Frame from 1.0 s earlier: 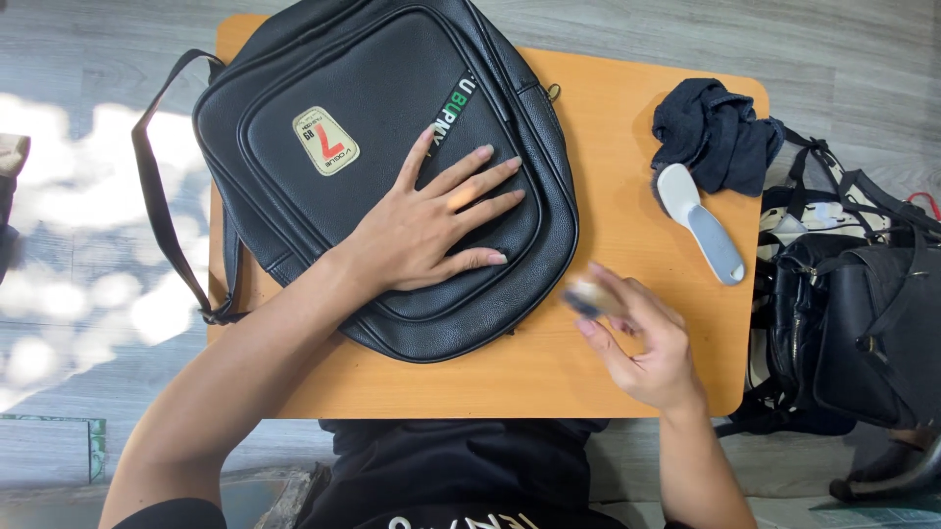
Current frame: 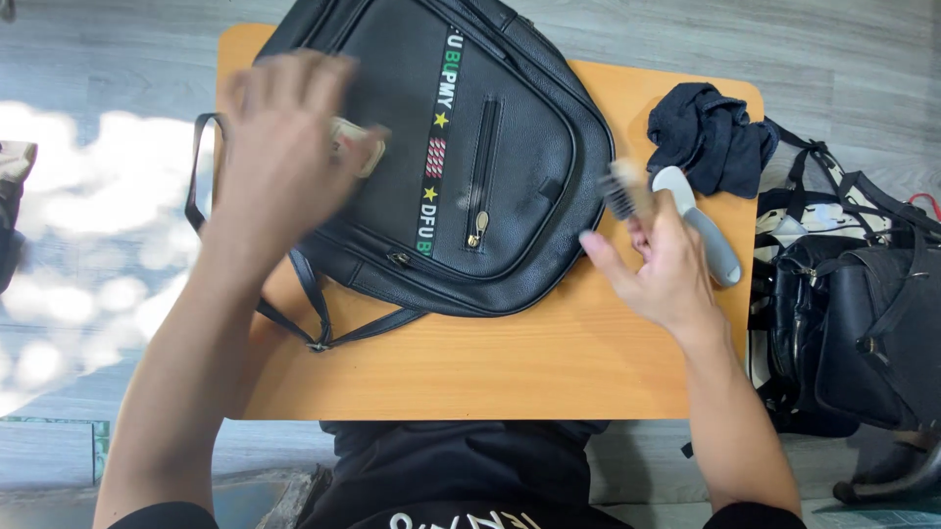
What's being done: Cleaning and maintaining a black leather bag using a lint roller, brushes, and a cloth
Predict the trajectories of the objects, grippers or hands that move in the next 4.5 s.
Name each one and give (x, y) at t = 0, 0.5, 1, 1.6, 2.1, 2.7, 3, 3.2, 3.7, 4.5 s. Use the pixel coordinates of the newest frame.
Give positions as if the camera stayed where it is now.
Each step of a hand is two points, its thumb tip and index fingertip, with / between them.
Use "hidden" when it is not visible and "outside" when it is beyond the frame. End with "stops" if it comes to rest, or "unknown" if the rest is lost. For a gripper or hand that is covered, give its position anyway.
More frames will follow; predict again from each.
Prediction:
small wooden-handled brush: (632, 198) (536, 305) (594, 261) (565, 285) (533, 321) (532, 322) (529, 323) (583, 270) (553, 293) (536, 317)
left hand: (386, 134)/(352, 80) (476, 218)/(478, 153) stops
right hand: (594, 239)/(632, 227) (564, 306)/(541, 291) (607, 278)/(594, 252) (585, 297)/(570, 276) (569, 327)/(546, 307) (576, 330)/(543, 304) (572, 328)/(540, 306) (612, 309)/(573, 274) (595, 311)/(564, 284) (583, 323)/(546, 306)

